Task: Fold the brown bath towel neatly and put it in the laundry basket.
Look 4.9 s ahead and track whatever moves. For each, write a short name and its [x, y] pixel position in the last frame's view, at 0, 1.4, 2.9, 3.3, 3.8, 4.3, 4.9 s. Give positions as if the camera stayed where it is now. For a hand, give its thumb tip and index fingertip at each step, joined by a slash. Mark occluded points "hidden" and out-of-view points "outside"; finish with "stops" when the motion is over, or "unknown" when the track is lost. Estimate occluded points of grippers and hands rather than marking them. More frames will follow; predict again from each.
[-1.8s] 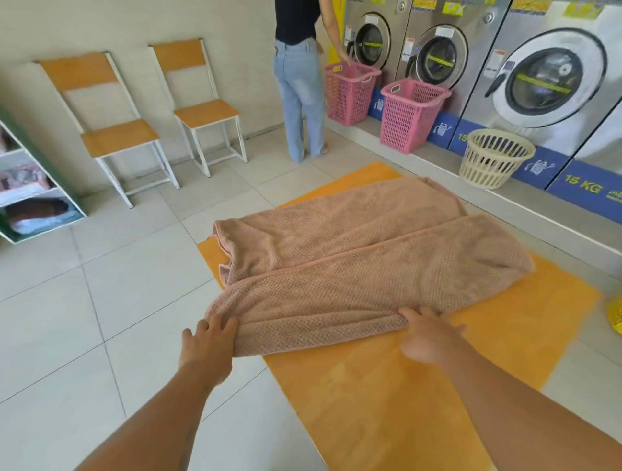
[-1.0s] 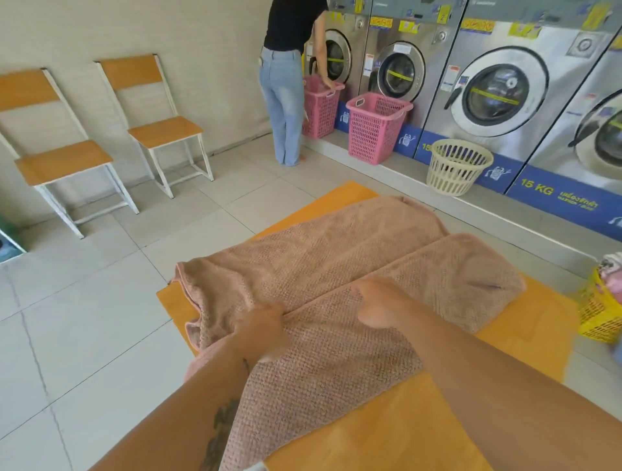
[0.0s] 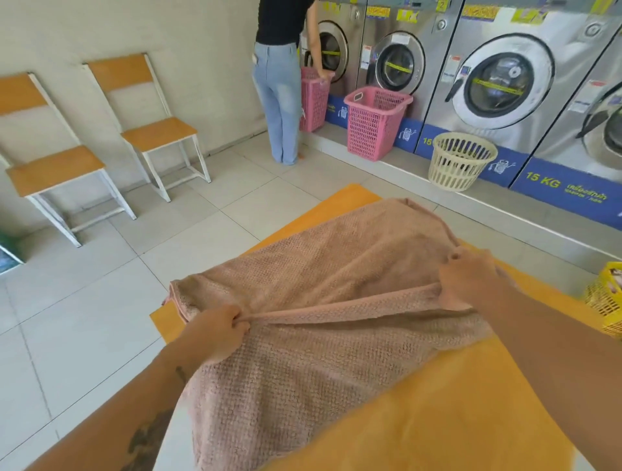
brown bath towel: [326, 311] [311, 276] [359, 354] [326, 358] [328, 356] [342, 358] [347, 356]
left hand: [244, 316]/[242, 329] [212, 263]/[214, 276] [286, 404]/[288, 367] [252, 437]/[273, 401] [304, 458]/[300, 461] [304, 411]/[297, 419] [306, 456]/[311, 451]
right hand: [441, 289]/[445, 280] [358, 223]/[367, 198] outside/[409, 458] outside outside outside outside/[371, 458]

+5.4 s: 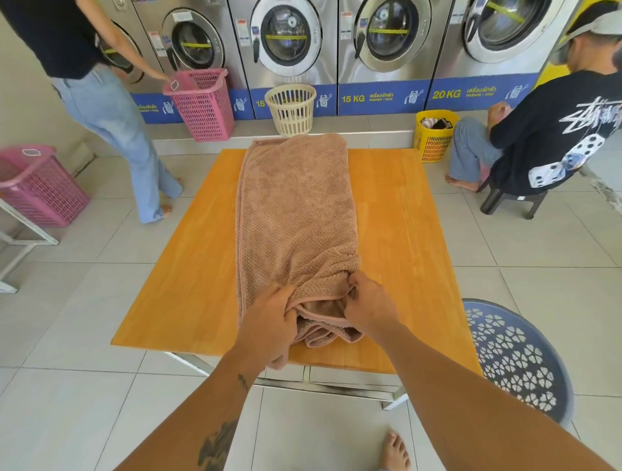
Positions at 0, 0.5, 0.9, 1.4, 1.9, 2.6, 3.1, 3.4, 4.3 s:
brown bath towel: [297, 233] [295, 232] [294, 239] [292, 243] [283, 243] [278, 248] [274, 244] [285, 219] [287, 204]
left hand: [290, 304]/[299, 287] [287, 295]/[295, 294] [304, 311]/[313, 288] [287, 364]/[277, 312] [210, 342]/[213, 321] [207, 369]/[233, 321] [217, 303]/[234, 289] [219, 235]/[225, 231] [262, 229]/[263, 214]
right hand: [351, 298]/[344, 284] [340, 291]/[340, 294] [389, 315]/[382, 310] [355, 358]/[350, 309] [367, 336]/[350, 316] [340, 383]/[313, 338] [363, 295]/[352, 297] [336, 234]/[333, 231] [332, 217]/[331, 204]

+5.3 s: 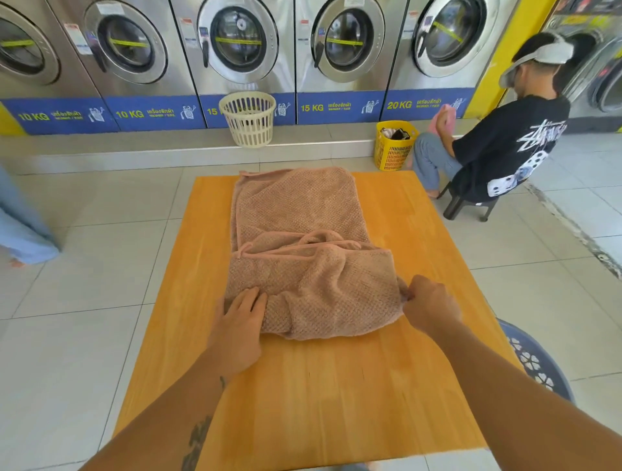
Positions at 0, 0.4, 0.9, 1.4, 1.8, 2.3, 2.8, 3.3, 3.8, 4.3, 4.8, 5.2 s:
brown bath towel: [309, 254] [302, 255] [305, 253] [315, 272] [312, 239] [314, 221] [316, 227] stops
left hand: [252, 330]/[262, 287] [273, 334]/[269, 282] [257, 326]/[278, 291] [248, 313]/[261, 301] [230, 200]/[238, 196] [252, 157]/[255, 160] [288, 204]/[283, 194] [319, 231]/[313, 216] [323, 241]/[321, 219] [317, 244]/[318, 223] [318, 224]/[314, 205] [317, 240]/[314, 229]
right hand: [418, 303]/[412, 299] [382, 320]/[376, 281] [358, 333]/[338, 278] [379, 286]/[369, 291] [373, 204]/[371, 193] [366, 175]/[364, 172] [350, 213]/[347, 196] [373, 238]/[376, 236] [372, 244]/[382, 237] [401, 242]/[398, 244] [414, 215]/[412, 218] [344, 191]/[339, 178]

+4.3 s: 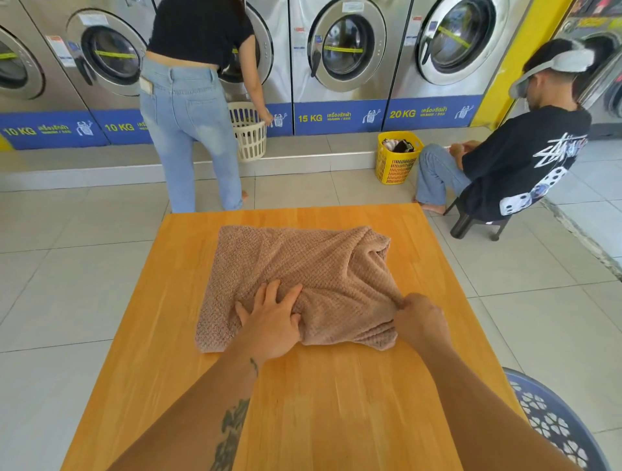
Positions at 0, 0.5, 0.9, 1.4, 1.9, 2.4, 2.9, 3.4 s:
brown bath towel: [299, 287] [298, 286] [299, 288] [342, 351] [362, 427] outside outside [530, 461]
left hand: [298, 312]/[300, 282] [300, 283]/[296, 256] [296, 310]/[295, 291] [268, 318]/[254, 303] [345, 440]/[302, 356] [517, 470]/[492, 384] outside/[612, 397] [514, 450]/[489, 410]
right hand: [403, 311]/[399, 310] [419, 272]/[417, 277] [332, 242]/[327, 224] [391, 375]/[402, 346] [399, 439]/[435, 379] outside/[602, 440] outside [559, 465]/[541, 435]

